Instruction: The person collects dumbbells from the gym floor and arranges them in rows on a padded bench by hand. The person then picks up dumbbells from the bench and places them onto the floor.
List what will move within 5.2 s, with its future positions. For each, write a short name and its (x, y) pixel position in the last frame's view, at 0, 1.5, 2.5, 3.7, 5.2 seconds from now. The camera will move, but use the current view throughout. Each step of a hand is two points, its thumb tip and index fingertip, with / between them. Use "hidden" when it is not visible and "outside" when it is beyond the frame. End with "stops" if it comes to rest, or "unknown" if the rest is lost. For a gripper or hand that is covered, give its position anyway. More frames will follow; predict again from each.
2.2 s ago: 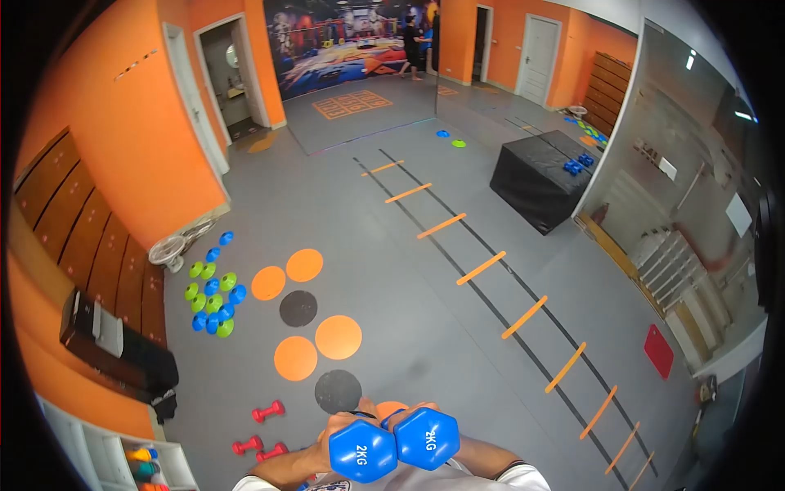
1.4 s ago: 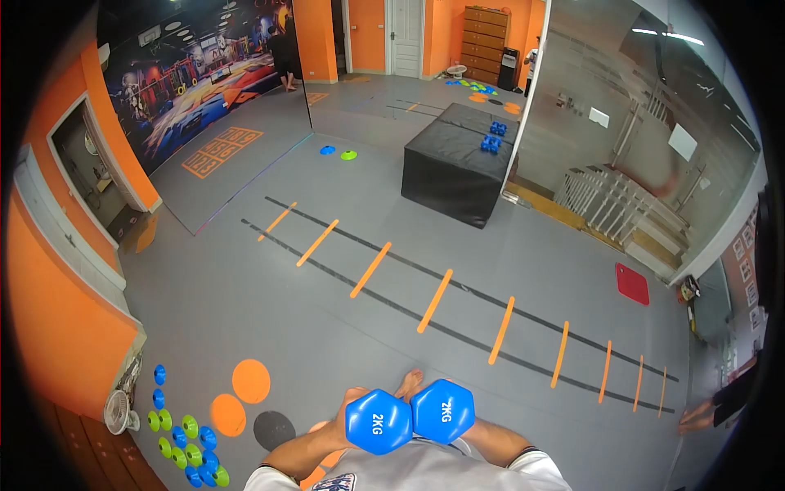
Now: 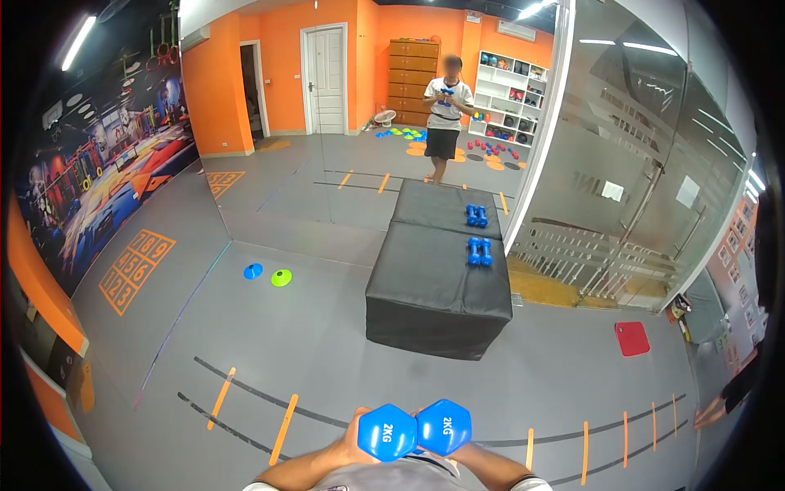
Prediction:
blue 2 kg dumbbell: (386, 433) (457, 181) (457, 201) (458, 212) (511, 219)
blue 2 kg dumbbell: (443, 427) (478, 176) (468, 199) (468, 207) (518, 222)
left hand: (407, 454)/(407, 431) (457, 235)/(457, 218) (457, 232)/(456, 233) (455, 243)/(452, 242) (546, 312)/(546, 324)
right hand: (406, 449)/(404, 424) (459, 227)/(458, 220) (459, 230)/(460, 232) (458, 244)/(463, 237) (534, 360)/(545, 364)

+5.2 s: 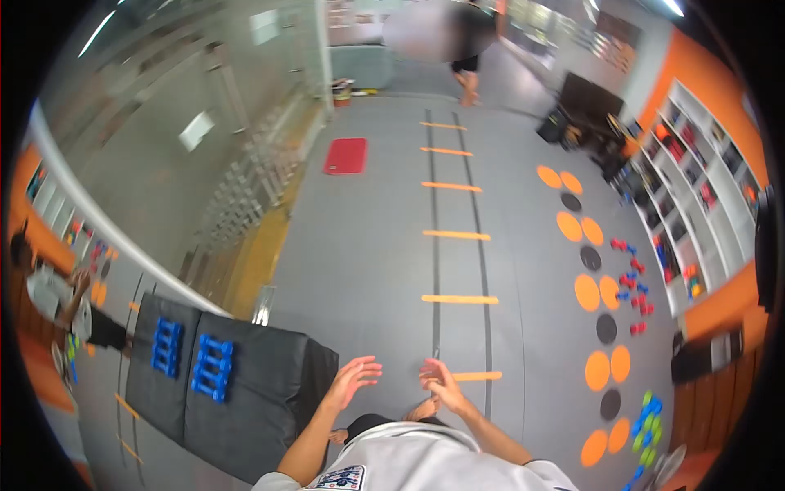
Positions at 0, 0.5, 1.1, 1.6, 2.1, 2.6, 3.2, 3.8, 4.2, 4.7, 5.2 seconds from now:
blue 2 kg dumbbell: hidden (631, 249) (631, 249) (631, 249) (631, 249) (631, 249) (631, 249) (631, 249) (631, 249) (630, 249) (650, 231)
blue 2 kg dumbbell: hidden (631, 275) (631, 275) (631, 275) (631, 275) (631, 275) (631, 275) (631, 275) (631, 275) (631, 275) (647, 248)
left hand: (361, 363)/(373, 358) (524, 305)/(527, 309) (606, 229)/(606, 236) (637, 219)/(637, 221) (645, 192)/(644, 194) (654, 183)/(655, 185) (665, 184)/(665, 188) (667, 209)/(665, 211) (644, 237)/(645, 236) (631, 253)/(630, 251) (651, 235)/(650, 234)
right hand: (423, 381)/(426, 361) (547, 340)/(555, 327) (614, 260)/(620, 259) (650, 235)/(653, 234) (654, 207)/(656, 208) (661, 202)/(662, 204) (667, 205)/(668, 207) (667, 216)/(670, 224) (643, 249)/(644, 258) (631, 272)/(632, 277) (649, 247)/(647, 248)

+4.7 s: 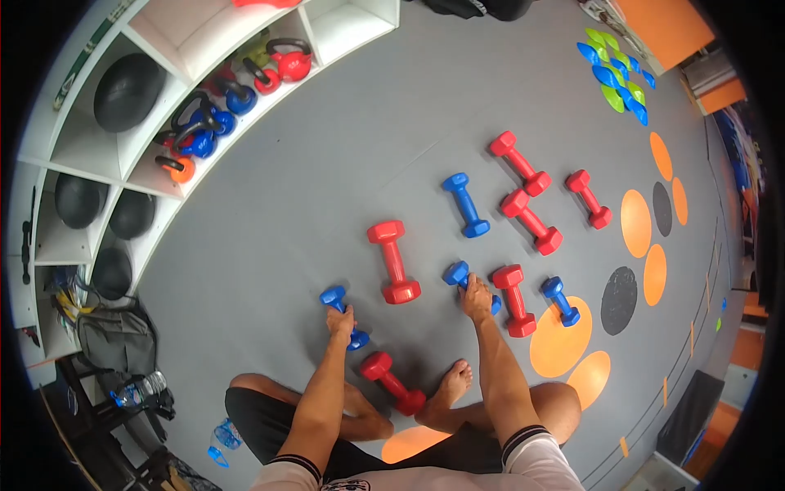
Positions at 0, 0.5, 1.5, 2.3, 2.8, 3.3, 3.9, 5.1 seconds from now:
blue 2 kg dumbbell: (343, 317) (346, 406) hidden hidden hidden hidden hidden hidden
blue 2 kg dumbbell: (472, 288) (484, 372) hidden hidden hidden hidden hidden hidden
left hand: (353, 306)/(341, 305) (370, 392)/(357, 394) unknown
right hand: (458, 291)/(470, 277) (466, 364)/(472, 369) unknown

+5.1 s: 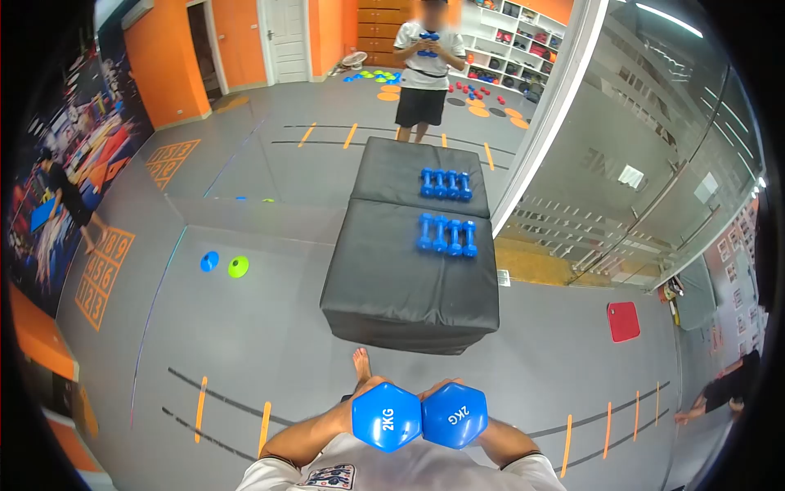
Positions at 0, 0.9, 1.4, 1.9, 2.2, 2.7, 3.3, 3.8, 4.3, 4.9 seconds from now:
blue 2 kg dumbbell: (386, 417) (396, 231) (393, 213) (395, 228) (395, 234) (395, 225) (396, 226) (396, 226) (396, 226) hidden
blue 2 kg dumbbell: (453, 416) (438, 214) (414, 211) (410, 228) (412, 233) (411, 228) (411, 228) (411, 228) (411, 228) hidden
left hand: (400, 435)/(404, 415) (395, 219)/(403, 206) (401, 197)/(402, 196) (400, 217)/(396, 214) (394, 227)/(394, 220) (392, 232)/(395, 221) (391, 236)/(388, 215) (441, 270)/(451, 253) (532, 398)/(547, 388) unknown
right hand: (430, 420)/(423, 411) (417, 194)/(415, 187) (405, 190)/(406, 193) (405, 216)/(408, 214) (409, 226)/(415, 222) (410, 238)/(410, 222) (410, 245)/(419, 225) (450, 269)/(465, 253) (528, 428)/(548, 417) outside

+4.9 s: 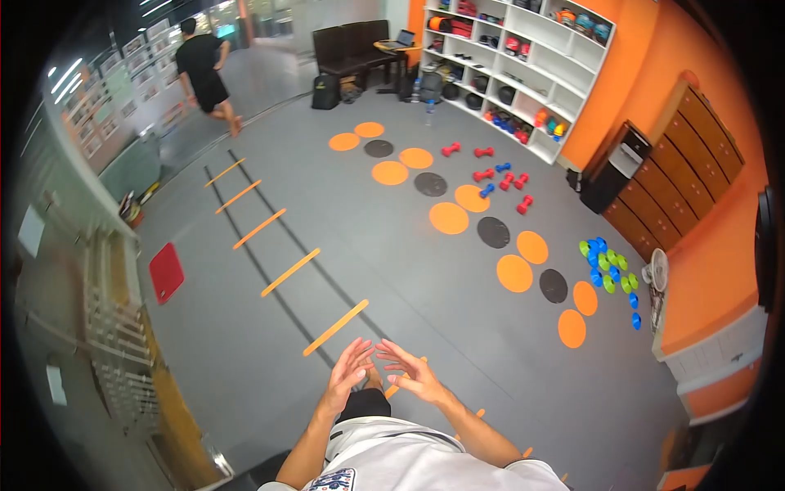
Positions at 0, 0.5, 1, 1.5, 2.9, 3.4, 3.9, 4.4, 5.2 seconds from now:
blue 2 kg dumbbell: (503, 167) (503, 167) (503, 167) (503, 167) (503, 167) (503, 167) (503, 168) (506, 157) (528, 96)
blue 2 kg dumbbell: (487, 190) (487, 190) (487, 190) (487, 190) (487, 190) (487, 190) (488, 191) (489, 175) (518, 90)
right hand: (391, 379)/(386, 340) (439, 212)/(445, 196) (472, 135)/(472, 132) (479, 103)/(479, 101) (508, 122)/(511, 124) (494, 161)/(497, 165) (487, 186)/(488, 192) (493, 173)/(489, 176) (522, 92)/(521, 93)

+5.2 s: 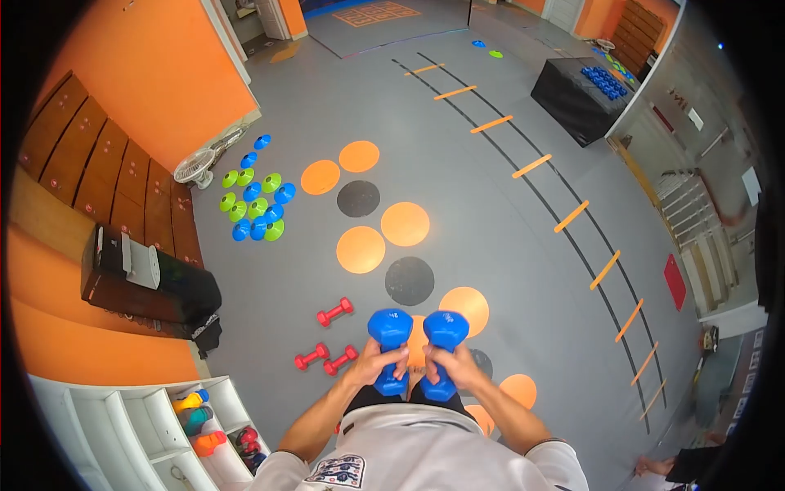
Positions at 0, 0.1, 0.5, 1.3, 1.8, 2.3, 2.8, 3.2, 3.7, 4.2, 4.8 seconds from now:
blue 2 kg dumbbell: (390, 351) (396, 332) (395, 186) (480, 30) (494, 10) (516, 5) (545, 6) (558, 6) (579, 12) (584, 21) (579, 40)
blue 2 kg dumbbell: (442, 354) (453, 334) (440, 199) (511, 63) (518, 20) (535, 14) (560, 6) (570, 13) (587, 23) (591, 27) (584, 44)
left hand: (406, 354)/(404, 350) (414, 333)/(411, 329) (411, 198)/(413, 190) (491, 38)/(491, 30) (502, 15)/(502, 10) (521, 8)/(523, 5) (549, 9)/(550, 7) (561, 8)/(562, 7) (581, 15)/(582, 13) (586, 23)/(587, 23) (581, 42)/(581, 42)
right hand: (425, 350)/(425, 351) (434, 331)/(434, 331) (420, 206)/(421, 198) (489, 64)/(488, 59) (512, 16)/(508, 16) (526, 12)/(526, 12) (556, 6)/(554, 3) (563, 12)/(563, 10) (580, 20)/(580, 20) (586, 25)/(587, 25) (582, 43)/(582, 43)

